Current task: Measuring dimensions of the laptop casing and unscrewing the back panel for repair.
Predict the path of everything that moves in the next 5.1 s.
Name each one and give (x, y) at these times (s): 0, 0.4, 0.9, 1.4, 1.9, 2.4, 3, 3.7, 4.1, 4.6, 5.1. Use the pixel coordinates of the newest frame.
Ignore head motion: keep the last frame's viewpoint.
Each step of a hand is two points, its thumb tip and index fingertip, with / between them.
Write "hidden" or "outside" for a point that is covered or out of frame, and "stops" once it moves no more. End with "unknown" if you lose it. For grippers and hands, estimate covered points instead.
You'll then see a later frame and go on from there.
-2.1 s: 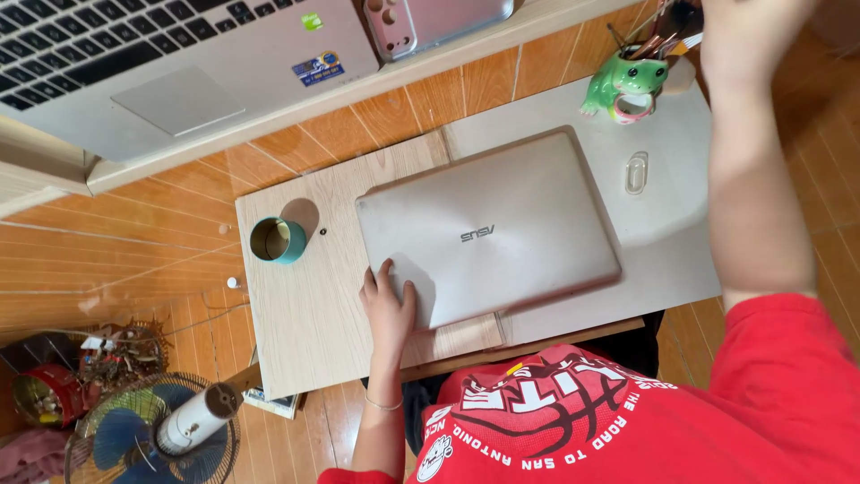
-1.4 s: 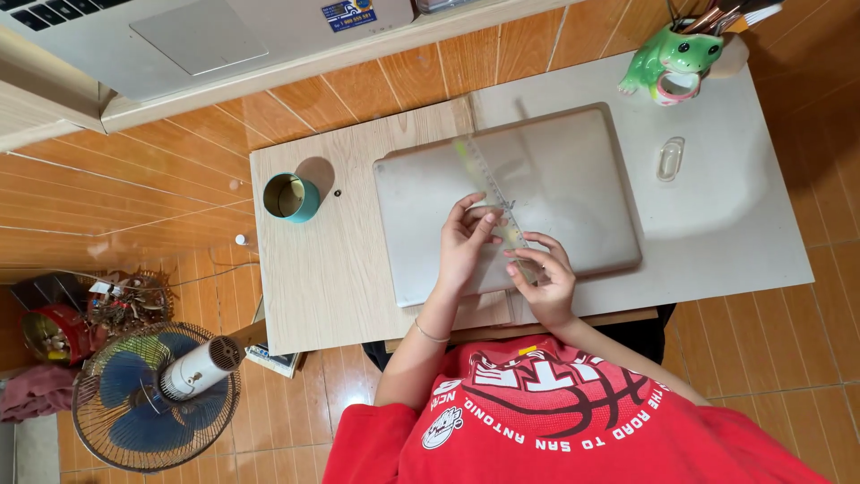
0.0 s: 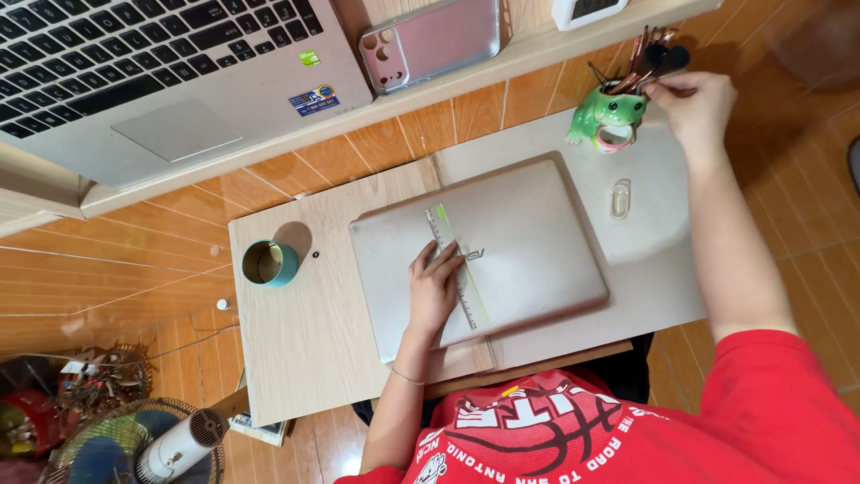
curved metal tweezers: hidden hidden (565, 155) (477, 274) stops
yellow and blue screwdriver: hidden hidden hidden hidden hidden hidden hidden (462, 298) (503, 260) (501, 256) (496, 255)
left hand: (453, 272)/(461, 258) (453, 272)/(461, 259) (453, 272)/(459, 260) (453, 271)/(458, 260) (453, 270)/(448, 241) (453, 271)/(453, 248) (455, 271)/(455, 255) (458, 306)/(467, 294) (447, 277)/(455, 268) (444, 272)/(450, 262) (441, 268)/(449, 259)
right hand: (658, 86)/(665, 78) (633, 77)/(647, 79) (591, 122)/(596, 126) (473, 237)/(482, 235) (489, 301)/(476, 254) (613, 94)/(619, 70) unknown

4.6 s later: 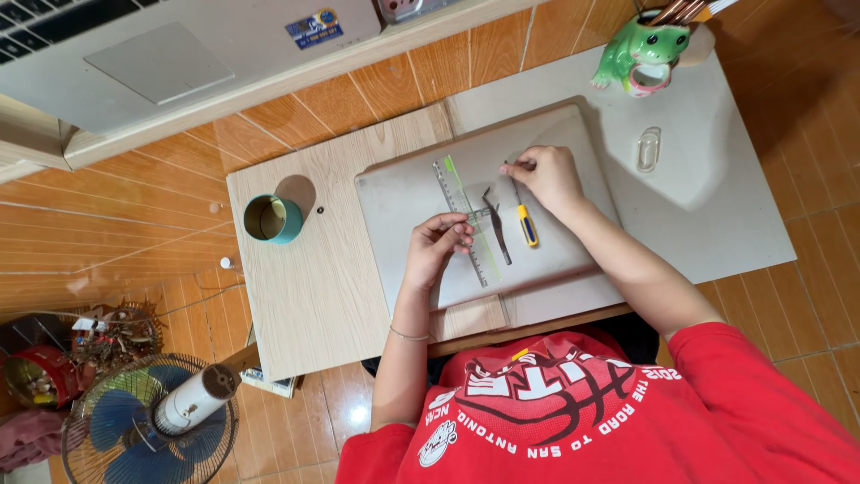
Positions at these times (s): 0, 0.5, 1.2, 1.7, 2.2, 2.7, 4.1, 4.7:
small clear plastic case: (649, 149) (649, 149) (649, 149) (649, 149) (647, 145) (536, 72) (528, 71) (528, 71)
round teal tin: (273, 219) (273, 219) (273, 219) (273, 219) (273, 219) (273, 219) (314, 148) (479, 95)
left hand: (460, 229)/(466, 218) (458, 225)/(465, 215) (450, 221)/(461, 215) (452, 222)/(462, 212) (453, 223)/(459, 206) (457, 227)/(463, 209) (333, 180)/(331, 173) (475, 119)/(480, 113)
right hand: (505, 167)/(517, 167) (624, 5)/(648, 7) unknown

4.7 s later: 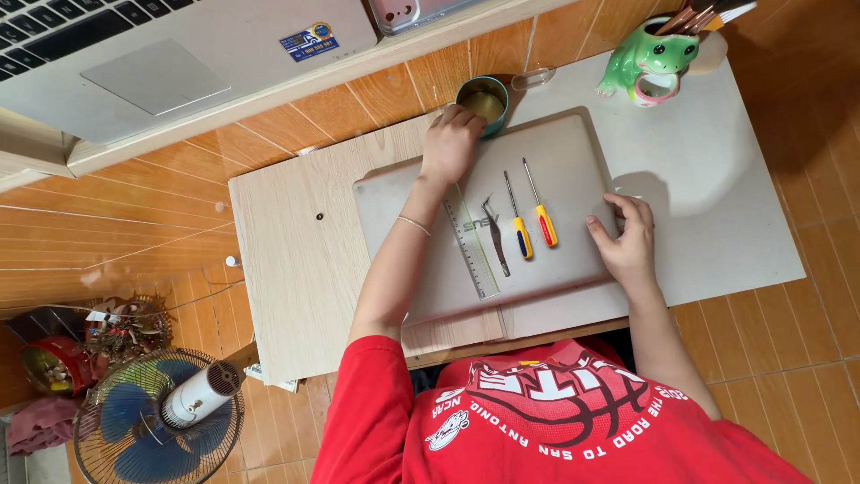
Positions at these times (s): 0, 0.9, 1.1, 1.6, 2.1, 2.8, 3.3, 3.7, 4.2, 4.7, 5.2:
clear ruler with green stripe: (469, 234) (456, 227) (459, 227) (368, 233) (351, 246) stops
curved metal tweezers: (496, 237) (496, 237) (496, 237) (501, 237) (503, 230) (537, 212) (590, 156) (604, 153) (613, 145) (617, 157) (617, 157)
yellow and blue screwdriver: (519, 223) (519, 223) (519, 223) (519, 225) (523, 225) (549, 223) (611, 184) (629, 185) (628, 183) (625, 210) (625, 210)
yellow and red screwdriver: (542, 211) (542, 211) (542, 211) (539, 216) (542, 213) (569, 203) (636, 170) (634, 160) (665, 172) (650, 194) (650, 194)
closed silver ASUS laptop: (485, 221) (485, 221) (485, 221) (485, 221) (485, 221) (485, 221) (485, 221) (485, 221) (485, 221) (485, 221) (492, 242)
left hand: (476, 131)/(482, 125) (480, 263)/(467, 231) (473, 265)/(457, 236) (382, 265)/(367, 249) (353, 271)/(340, 257) (507, 262)/(503, 236) (500, 264)/(498, 242) (497, 267)/(494, 245) (408, 268)/(402, 253) (407, 269)/(391, 248) (410, 281)/(398, 262)
right hand: (591, 219)/(608, 196) (499, 260)/(503, 220) (495, 264)/(501, 221) (502, 255)/(501, 228) (509, 243)/(514, 230) (549, 225)/(546, 210) (604, 189)/(601, 174) (612, 182)/(612, 176) (622, 187)/(619, 182) (581, 220)/(603, 197) (574, 239)/(608, 206)

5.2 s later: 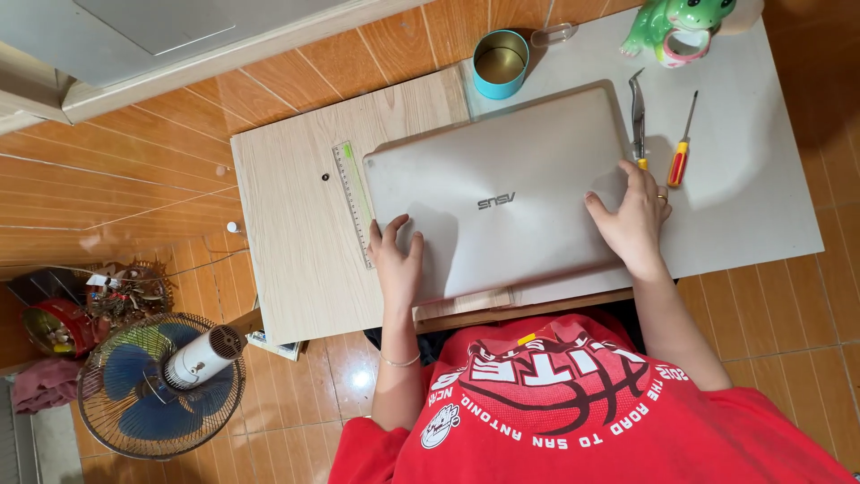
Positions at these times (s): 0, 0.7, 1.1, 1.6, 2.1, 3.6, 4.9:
clear ruler with green stripe: (356, 204) (360, 205) (359, 204) (338, 208) (316, 255) (444, 187) (442, 171)
curved metal tweezers: (638, 112) (638, 112) (641, 103) (624, 94) stops
yellow and blue screwdriver: (642, 161) (642, 161) (647, 165) (627, 139) stops
left hand: (418, 237)/(405, 218) (375, 229)/(351, 229) (366, 233)/(348, 240) (341, 244)/(310, 242) (311, 309)/(289, 313) (379, 188)/(374, 183) (370, 182)/(373, 187)
right hand: (589, 198)/(626, 163) (642, 157)/(656, 148) (660, 143)/(665, 139) (620, 172)/(628, 155) (601, 177)/(605, 165) (506, 196)/(503, 173) (478, 209)/(486, 166)

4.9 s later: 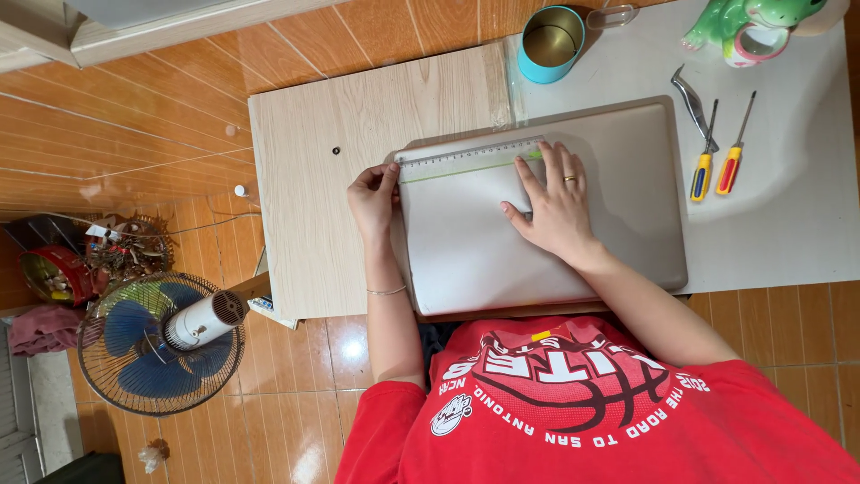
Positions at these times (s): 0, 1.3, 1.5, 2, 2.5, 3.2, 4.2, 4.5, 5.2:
clear ruler with green stripe: (472, 160) (469, 156) (467, 157) (583, 173) (601, 143) (617, 130) (610, 129) (613, 130) (579, 200)
left hand: (393, 164)/(395, 170) (511, 202)/(489, 151) (520, 205)/(493, 156) (635, 232)/(624, 175) (664, 182)/(642, 136) (652, 178)/(625, 126) (593, 204)/(577, 151) (594, 203)/(577, 152) (515, 171)/(500, 143)
right hand: (506, 205)/(520, 161) (578, 125)/(541, 135) (575, 119)/(535, 135) (567, 119)/(530, 137) (554, 123)/(530, 136) (541, 134)/(537, 135) (671, 144)/(667, 110) (663, 154)/(658, 120) (614, 242)/(615, 209)

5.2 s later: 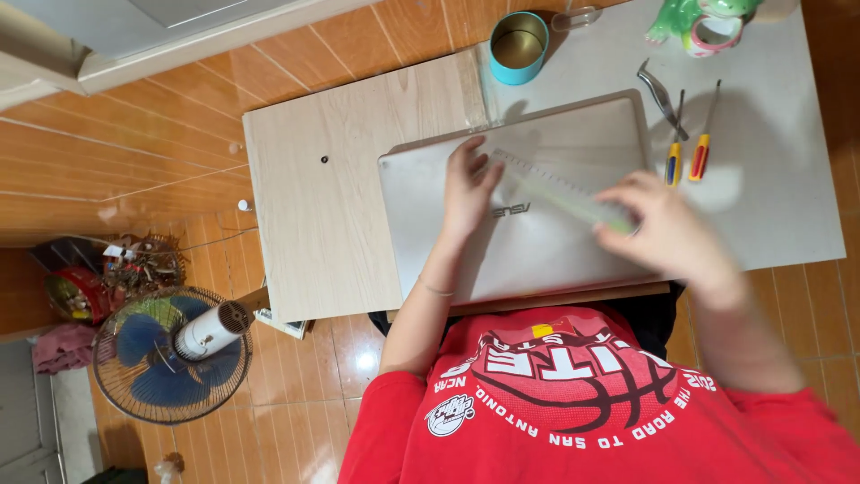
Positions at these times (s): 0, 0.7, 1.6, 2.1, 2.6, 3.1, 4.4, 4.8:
clear ruler with green stripe: (562, 191) (391, 243) (388, 230) (387, 229) (388, 230) (386, 232) (371, 231) outside
left hand: (501, 166)/(486, 139) (372, 180)/(370, 175) (373, 164)/(373, 159) (372, 162)/(373, 156) (376, 159)/(377, 158) (375, 159)/(377, 158) (341, 170)/(349, 173) outside/(7, 184)
right hand: (597, 231)/(597, 199) (426, 318)/(407, 299) (415, 320)/(397, 285) (417, 320)/(397, 285) (417, 320)/(397, 285) (419, 321)/(397, 286) (414, 312)/(394, 291) (411, 306)/(392, 265)

